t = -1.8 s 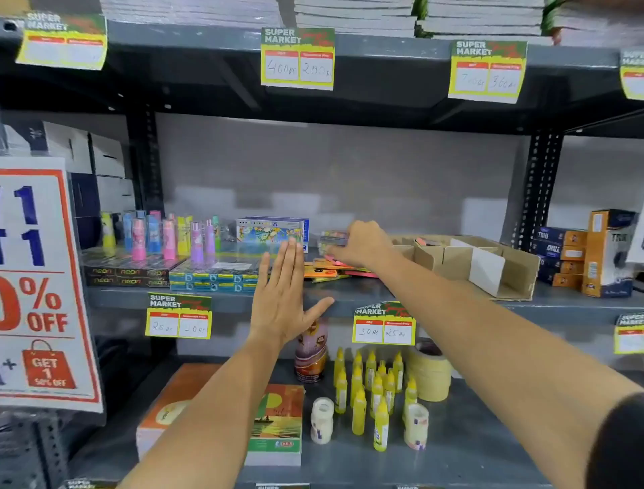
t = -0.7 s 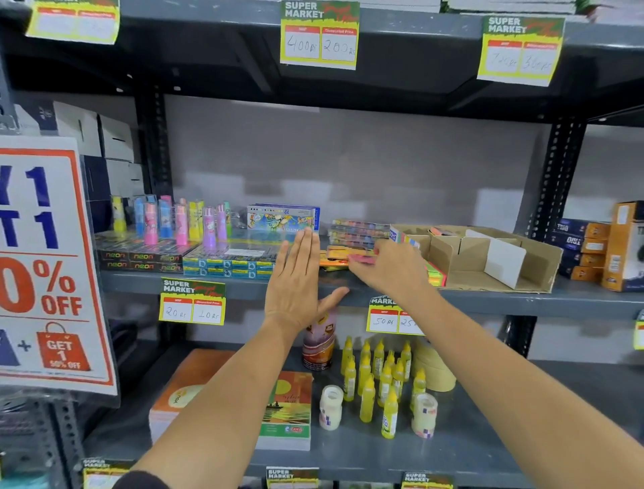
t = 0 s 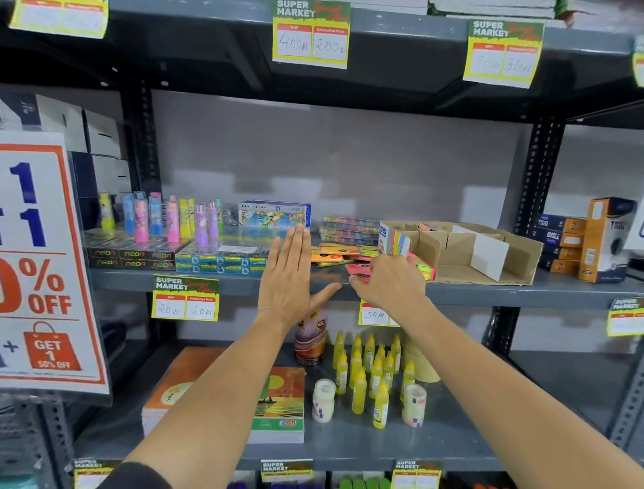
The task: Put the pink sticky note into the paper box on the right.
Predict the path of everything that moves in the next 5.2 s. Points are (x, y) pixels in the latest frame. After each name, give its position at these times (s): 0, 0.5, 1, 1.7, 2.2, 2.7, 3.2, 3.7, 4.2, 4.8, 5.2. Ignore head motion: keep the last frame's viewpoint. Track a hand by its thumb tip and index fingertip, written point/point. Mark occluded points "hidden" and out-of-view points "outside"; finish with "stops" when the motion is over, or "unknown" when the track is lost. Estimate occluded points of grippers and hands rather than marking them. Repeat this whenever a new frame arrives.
orange sticky note stack: (333, 254) (333, 254) (320, 256) (320, 260) (325, 253) (323, 249) (346, 269) (328, 276) (328, 279) (318, 272) (314, 273)
right hand: (352, 272)/(377, 274) (322, 237)/(344, 235) (314, 247)/(339, 239) (310, 242)/(323, 236) (333, 238)/(335, 238) (332, 245)/(336, 235) (358, 261)/(363, 257) (343, 254)/(347, 259) (330, 288)/(317, 274) (318, 278)/(318, 269) (318, 272)/(316, 269)

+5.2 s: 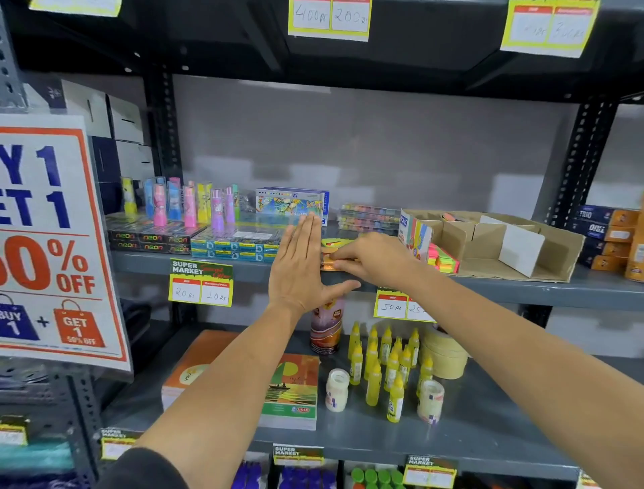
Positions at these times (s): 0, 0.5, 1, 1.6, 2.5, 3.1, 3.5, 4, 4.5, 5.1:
pink sticky note stack: (383, 260) (383, 260) (383, 260) (383, 260) (383, 260) (383, 260) (383, 260) (383, 260) (385, 253) (381, 242)
orange sticky note stack: (329, 262) (345, 259) stops
right hand: (333, 261)/(331, 258) (361, 212)/(389, 218) (354, 241)/(366, 232) (319, 239)/(339, 225) (314, 231)/(336, 224) (313, 231)/(338, 228) (314, 229)/(341, 227) (370, 242)/(362, 216) (389, 252)/(373, 236) (392, 248)/(375, 231)

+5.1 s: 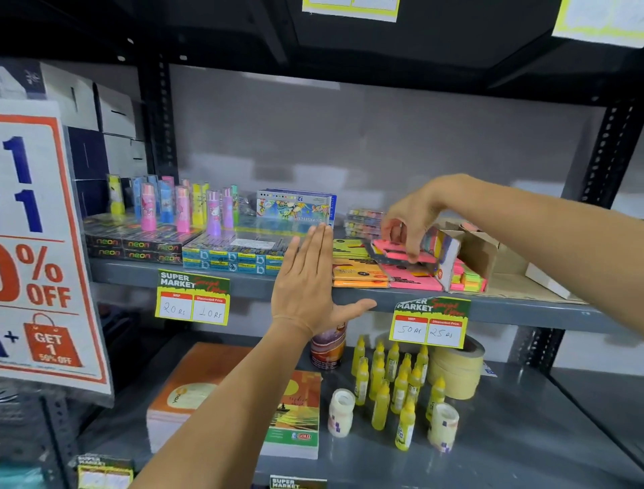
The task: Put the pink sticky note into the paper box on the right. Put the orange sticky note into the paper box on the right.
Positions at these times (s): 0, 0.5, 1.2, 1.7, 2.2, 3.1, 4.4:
pink sticky note stack: (404, 258) (410, 274) (416, 229) (540, 231) (528, 281) (548, 294) (548, 294)
orange sticky note stack: (359, 274) (359, 274) (359, 274) (359, 274) (359, 274) (359, 274) (344, 273)
left hand: (372, 296)/(321, 232) (372, 295)/(321, 232) (370, 297)/(321, 235) (371, 296)/(321, 235) (370, 297)/(322, 235) (370, 292)/(319, 238) (355, 292)/(316, 237)
right hand: (410, 261)/(389, 241) (412, 289)/(388, 256) (416, 249)/(400, 223) (543, 252)/(505, 222) (529, 303)/(490, 260) (342, 266)/(379, 244) (332, 275)/(362, 262)

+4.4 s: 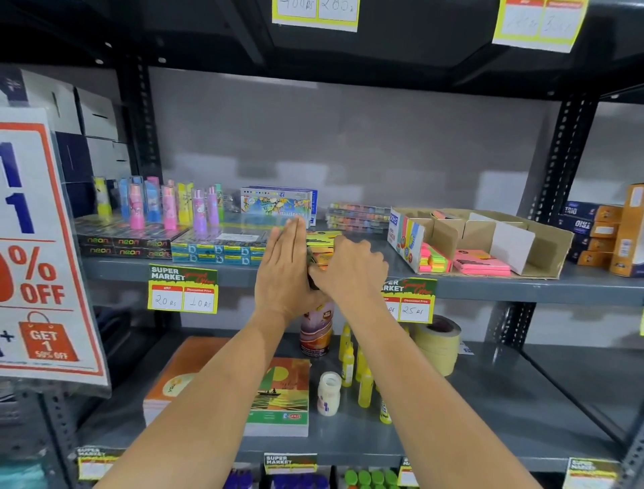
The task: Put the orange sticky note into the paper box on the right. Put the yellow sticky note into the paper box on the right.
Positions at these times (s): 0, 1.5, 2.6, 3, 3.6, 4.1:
orange sticky note stack: (322, 260) (491, 197) (476, 252) (482, 255) stops
left hand: (333, 277)/(297, 229) (348, 285)/(297, 231) (348, 284)/(298, 231) stops
right hand: (312, 263)/(340, 250) (467, 202)/(492, 200) (458, 248)/(482, 254) (468, 233)/(490, 231) (316, 240)/(325, 232) (311, 243)/(327, 234)

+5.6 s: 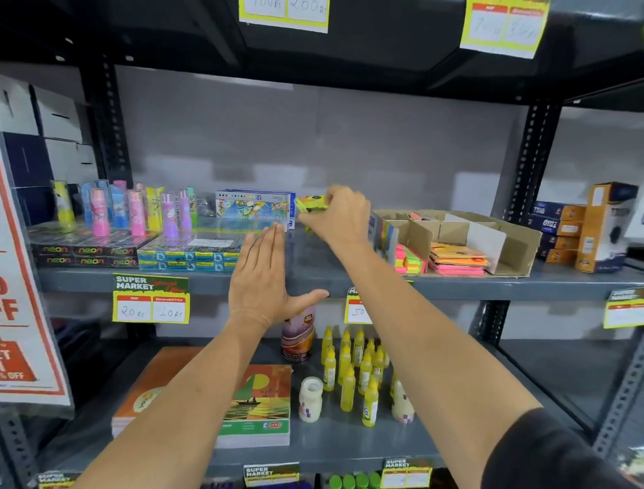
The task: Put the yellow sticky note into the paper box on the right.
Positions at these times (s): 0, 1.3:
yellow sticky note stack: (312, 204) (446, 244)
right hand: (299, 214)/(325, 212) (432, 245)/(459, 244)

